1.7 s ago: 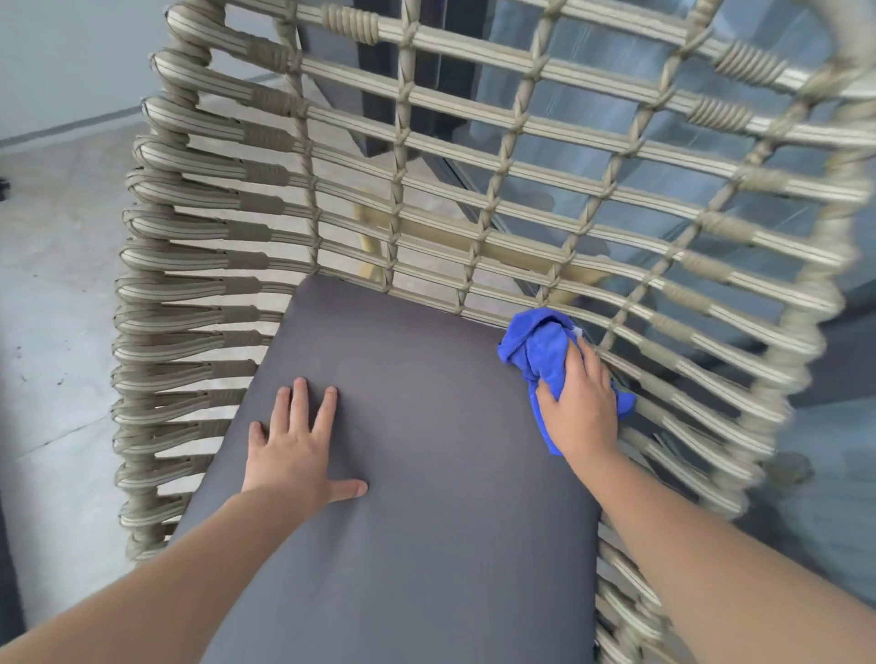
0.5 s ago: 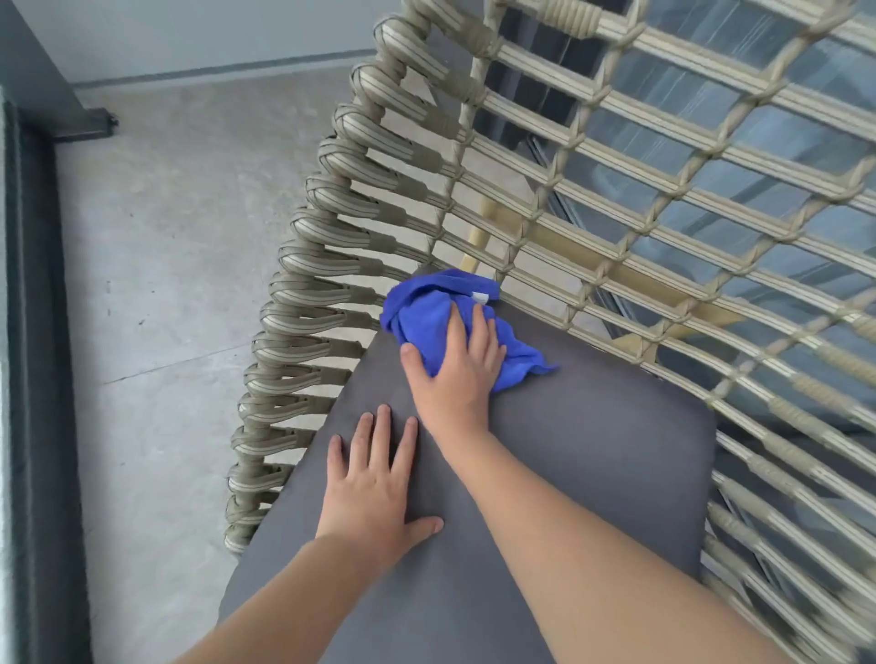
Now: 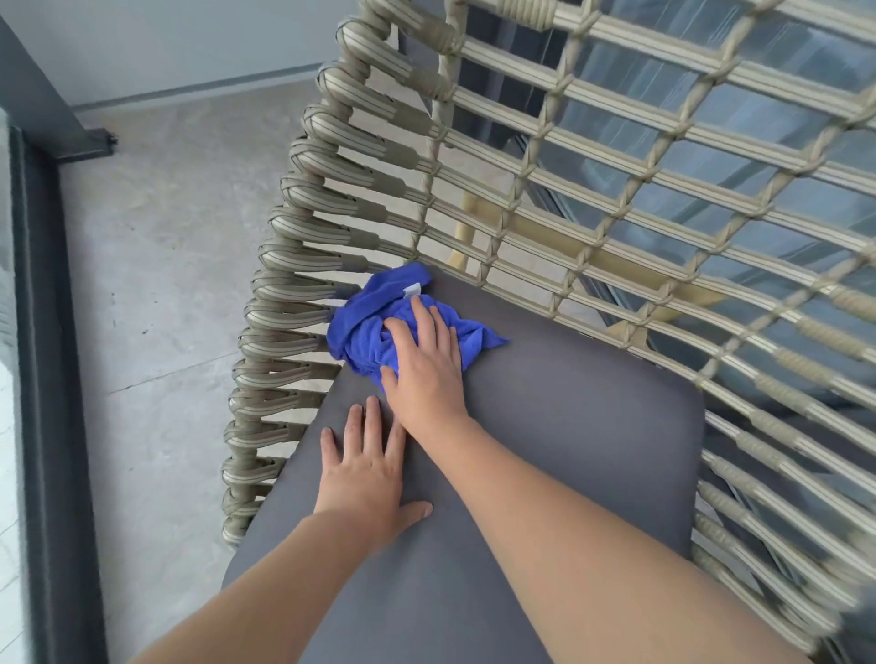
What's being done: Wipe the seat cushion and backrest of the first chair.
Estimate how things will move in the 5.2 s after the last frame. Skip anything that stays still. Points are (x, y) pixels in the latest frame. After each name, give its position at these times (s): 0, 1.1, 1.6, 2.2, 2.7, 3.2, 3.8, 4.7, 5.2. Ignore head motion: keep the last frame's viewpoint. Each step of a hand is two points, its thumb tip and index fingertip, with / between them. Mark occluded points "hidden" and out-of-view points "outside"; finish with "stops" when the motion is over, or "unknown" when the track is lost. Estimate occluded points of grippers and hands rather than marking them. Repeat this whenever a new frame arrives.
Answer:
blue cleaning cloth: (400, 329) (662, 437) (595, 412) (419, 348) (409, 365) (574, 442) (663, 499) (493, 495) (387, 406)
left hand: (430, 497)/(396, 401) (435, 499)/(398, 399) (436, 498)/(398, 401) (433, 496)/(393, 402) (430, 495)/(386, 405) (489, 566)/(428, 498) (541, 650)/(480, 551) (388, 595)/(295, 514) (347, 594)/(284, 509)
right hand: (386, 367)/(391, 322) (637, 455)/(670, 422) (553, 438)/(604, 391) (378, 366)/(417, 325) (411, 400)/(405, 353) (576, 481)/(575, 428) (654, 544)/(679, 488) (474, 551)/(493, 472) (367, 440)/(385, 377)

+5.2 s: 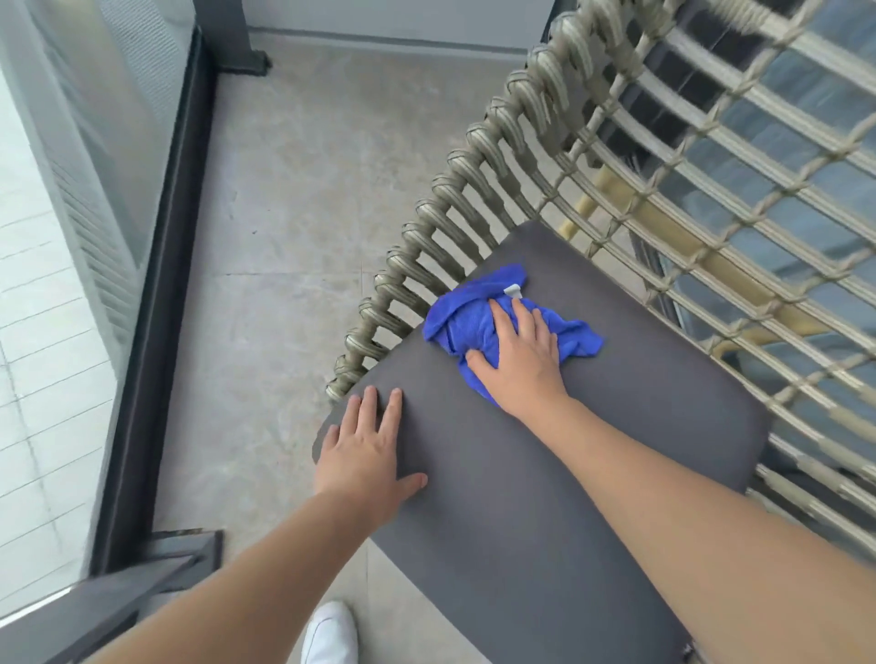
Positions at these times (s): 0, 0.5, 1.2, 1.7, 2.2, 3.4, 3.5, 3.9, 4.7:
blue cleaning cloth: (493, 326) (431, 348) (410, 477) (533, 590) (589, 660) (696, 422) (695, 406) (686, 390) (525, 420)
left hand: (427, 463)/(394, 376) (337, 485)/(311, 433) (340, 523)/(325, 490) (443, 598)/(479, 516) (542, 596)/(544, 510) (547, 547)/(535, 456) (546, 546)/(534, 456) (544, 545)/(534, 455) (552, 554)/(538, 460)
right hand: (470, 347)/(496, 302) (394, 384)/(420, 337) (409, 537)/(400, 472) (533, 662)/(503, 589) outside/(583, 654) (688, 439)/(723, 403) (688, 416)/(723, 384) (663, 397)/(703, 361) (530, 454)/(531, 394)

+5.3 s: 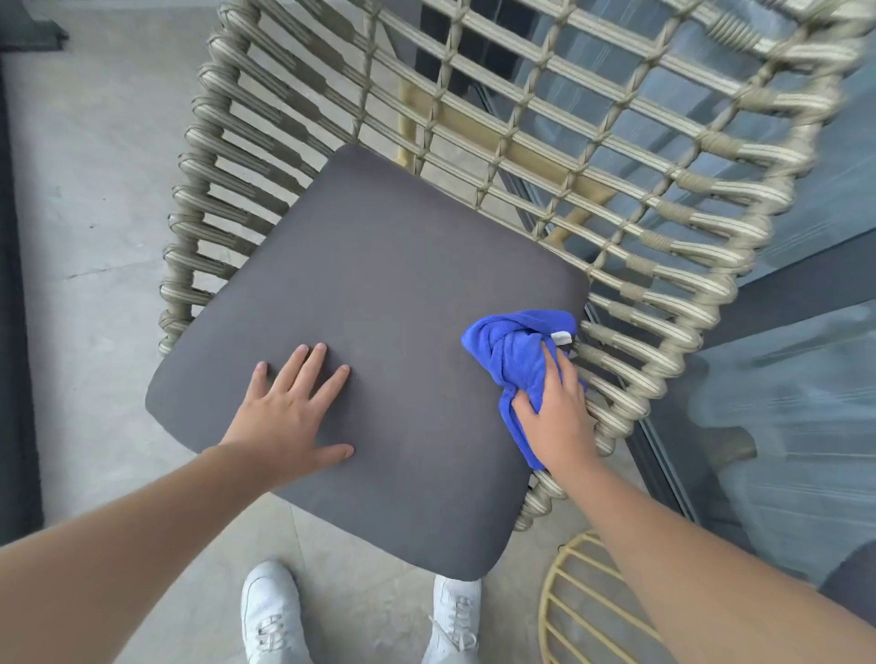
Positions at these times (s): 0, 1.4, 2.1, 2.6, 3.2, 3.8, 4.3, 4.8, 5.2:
blue cleaning cloth: (526, 370) (310, 234) (475, 245) (508, 323) (417, 397) (438, 274) hidden hidden hidden
left hand: (357, 441)/(344, 356) (331, 393)/(299, 319) (330, 393)/(297, 319) (332, 394)/(297, 317) (332, 418)/(317, 375) (376, 224)/(388, 287) unknown
right hand: (521, 391)/(547, 346) (313, 257)/(314, 205) (460, 254)/(491, 224) (486, 343)/(526, 307) (426, 432)/(436, 383) (446, 247)/(408, 265) unknown

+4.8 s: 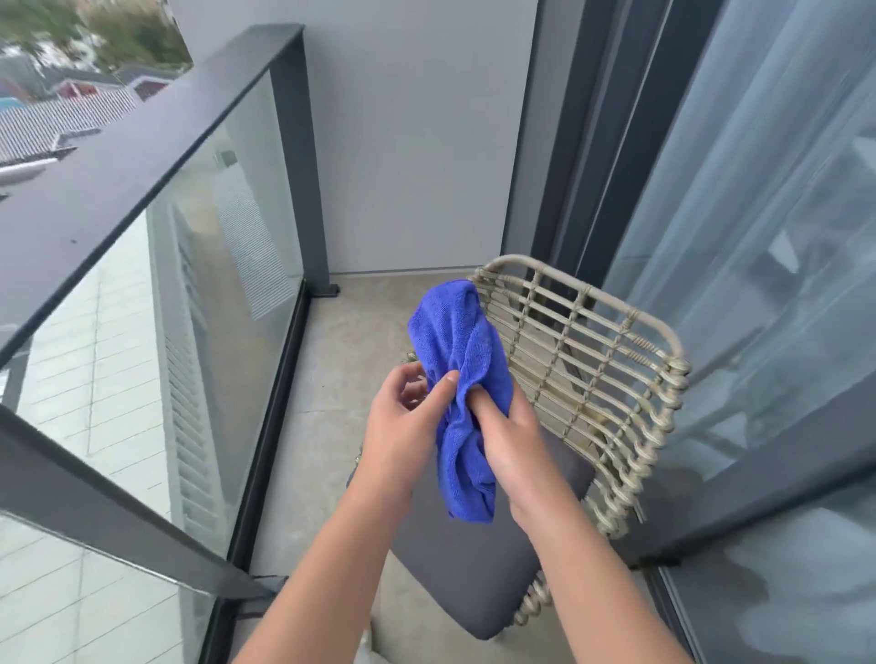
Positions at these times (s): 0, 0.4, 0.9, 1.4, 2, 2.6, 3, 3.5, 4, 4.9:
blue cleaning cloth: (465, 390) (476, 337) (433, 299) (484, 295) (540, 266) (524, 215) (545, 236) (567, 242) (513, 232) (542, 198)
left hand: (458, 374)/(447, 372) (463, 319)/(462, 318) (427, 281)/(431, 284) (476, 276)/(482, 280) (537, 249)/(543, 254) (528, 201)/(532, 210) (549, 219)/(550, 228) (578, 224)/(577, 237) (530, 222)/(521, 231) (552, 199)/(550, 200)
right hand: (463, 385)/(456, 361) (471, 326)/(471, 309) (428, 286)/(427, 279) (484, 282)/(479, 272) (541, 252)/(542, 244) (526, 199)/(528, 191) (547, 223)/(566, 216) (572, 229)/(601, 240) (520, 226)/(533, 230) (546, 187)/(559, 199)

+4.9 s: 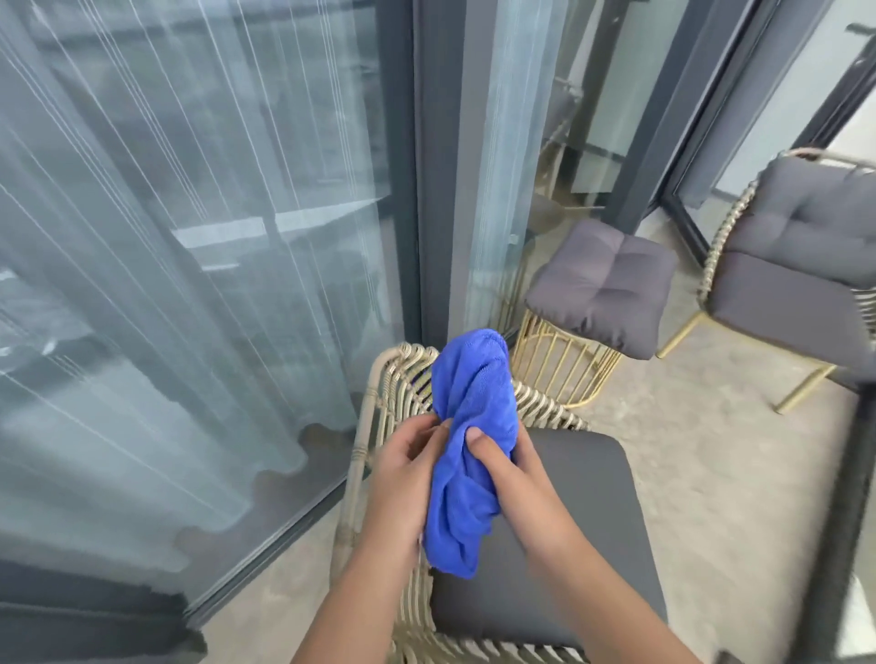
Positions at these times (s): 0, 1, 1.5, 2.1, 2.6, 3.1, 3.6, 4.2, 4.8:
blue cleaning cloth: (469, 441) (408, 475) (428, 442) (452, 438) (446, 444) (439, 447) (431, 437) (435, 442) (429, 489)
left hand: (458, 428)/(460, 430) (389, 468)/(400, 472) (363, 403)/(370, 399) (383, 391)/(379, 395) stops
right hand: (467, 431)/(468, 409) (411, 462)/(407, 453) (434, 432)/(434, 425) (456, 432)/(456, 428) (437, 439)/(448, 438) (432, 442)/(431, 442) (429, 430)/(428, 426) (431, 441)/(434, 432) (424, 490)/(430, 475)

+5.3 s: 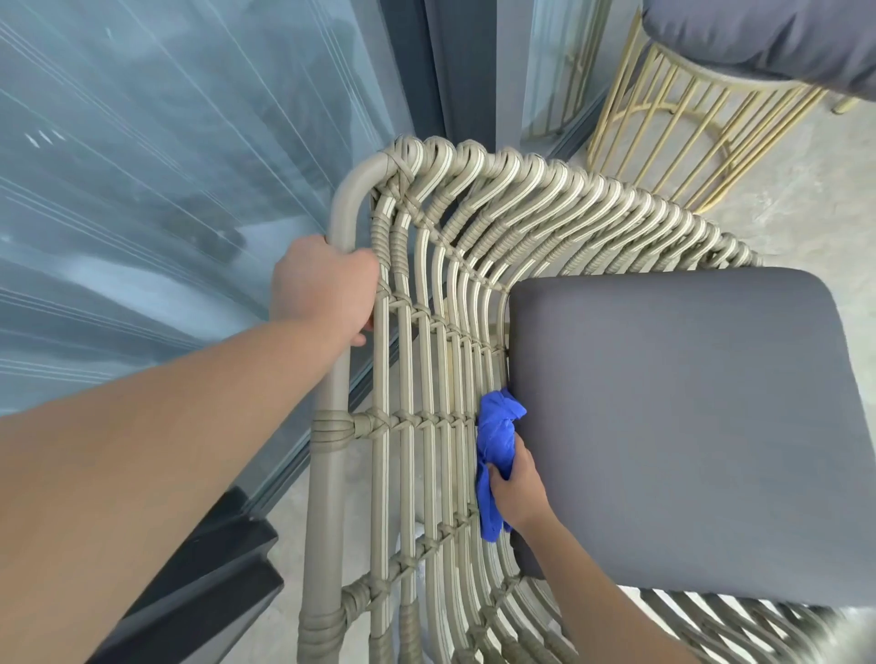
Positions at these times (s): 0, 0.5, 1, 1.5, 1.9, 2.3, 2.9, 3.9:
blue cleaning cloth: (495, 455) (499, 513) (493, 496) (485, 365) (481, 294) (477, 304) (477, 352) (502, 361)
left hand: (359, 260)/(362, 265) (360, 261)/(360, 264) (363, 261)/(364, 267) (365, 260)/(366, 272) (366, 257)/(364, 271) (365, 257)/(366, 268) (359, 262)/(363, 265) (361, 254)/(353, 290)
right hand: (489, 464)/(500, 428) (494, 527)/(510, 487) (496, 496)/(502, 458) (486, 363)/(485, 336) (484, 284)/(513, 258) (475, 296)/(495, 277) (479, 358)/(476, 335) (507, 356)/(511, 352)

